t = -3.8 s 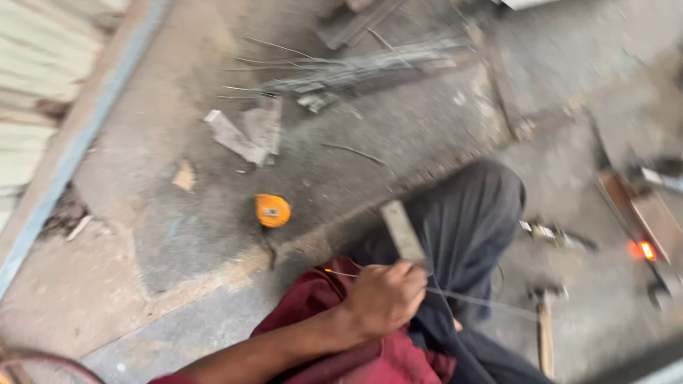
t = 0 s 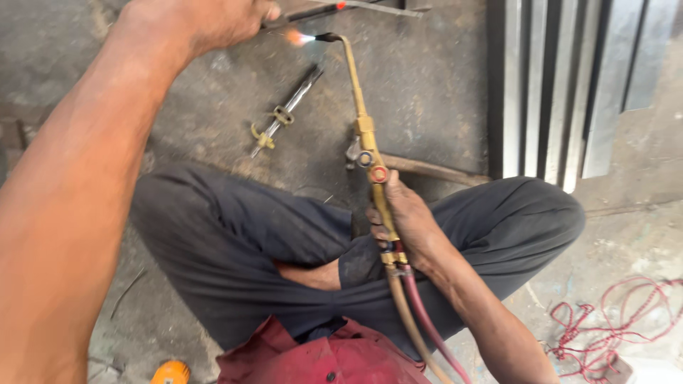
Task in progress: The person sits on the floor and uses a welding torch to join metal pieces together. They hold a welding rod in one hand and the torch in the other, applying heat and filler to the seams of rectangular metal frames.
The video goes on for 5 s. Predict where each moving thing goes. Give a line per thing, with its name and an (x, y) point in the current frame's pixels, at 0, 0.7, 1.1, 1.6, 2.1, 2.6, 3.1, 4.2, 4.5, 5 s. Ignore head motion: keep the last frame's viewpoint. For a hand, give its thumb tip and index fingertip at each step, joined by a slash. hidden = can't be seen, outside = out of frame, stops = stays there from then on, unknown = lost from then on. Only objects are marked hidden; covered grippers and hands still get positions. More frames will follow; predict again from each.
brass welding torch: (367, 139) (340, 113) (334, 112) (330, 114) (324, 114) (324, 115) (326, 114) (323, 116) (331, 115) (379, 169)
thin welding rod: hidden (297, 12) (291, 14) (276, 8) (275, 10) (274, 10) (274, 8) (273, 6) (275, 6) outside
flat metal strip with holes: hidden (274, 16) (311, 14) (300, 11) (298, 12) (300, 11) (299, 11) (298, 11) (299, 11) (298, 17)
right hand: (395, 171)/(371, 188) (364, 148)/(344, 175) (356, 149)/(336, 173) (353, 152)/(325, 174) (349, 152)/(318, 169) (349, 153)/(317, 168) (351, 152)/(320, 173) (347, 154)/(317, 170) (353, 162)/(327, 179) (410, 222)/(381, 233)

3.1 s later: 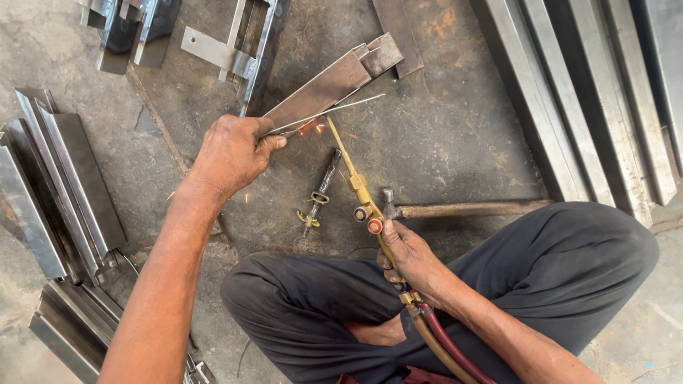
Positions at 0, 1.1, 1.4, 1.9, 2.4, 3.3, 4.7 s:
brass welding torch: (360, 188) (357, 189) (364, 187) (422, 225) (409, 174) (390, 172) (384, 176)
thin welding rod: (292, 125) (292, 124) (293, 122) (164, 202) (292, 239) (305, 216) (298, 211)
left hand: (283, 142)/(275, 135) (283, 142)/(277, 130) (284, 143)/(276, 133) (127, 202)/(163, 194) (308, 212)/(300, 207) (317, 170)/(308, 161) (314, 161)/(306, 152)
right hand: (387, 220)/(369, 238) (385, 221)/(366, 235) (392, 227)/(375, 243) (464, 276)/(440, 286) (454, 207)/(444, 230) (430, 198)/(419, 225) (424, 199)/(424, 230)

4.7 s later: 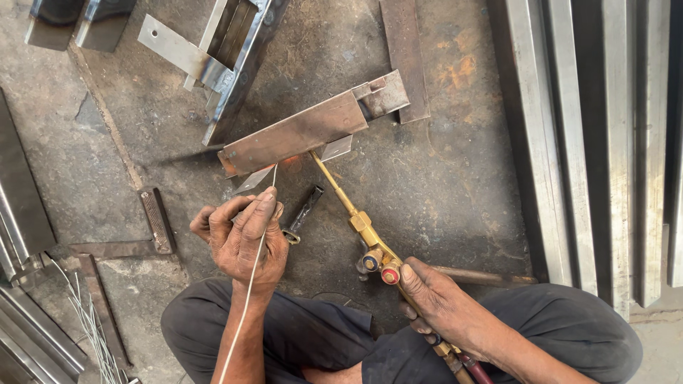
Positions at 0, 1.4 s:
thin welding rod: (255, 267) (272, 272)

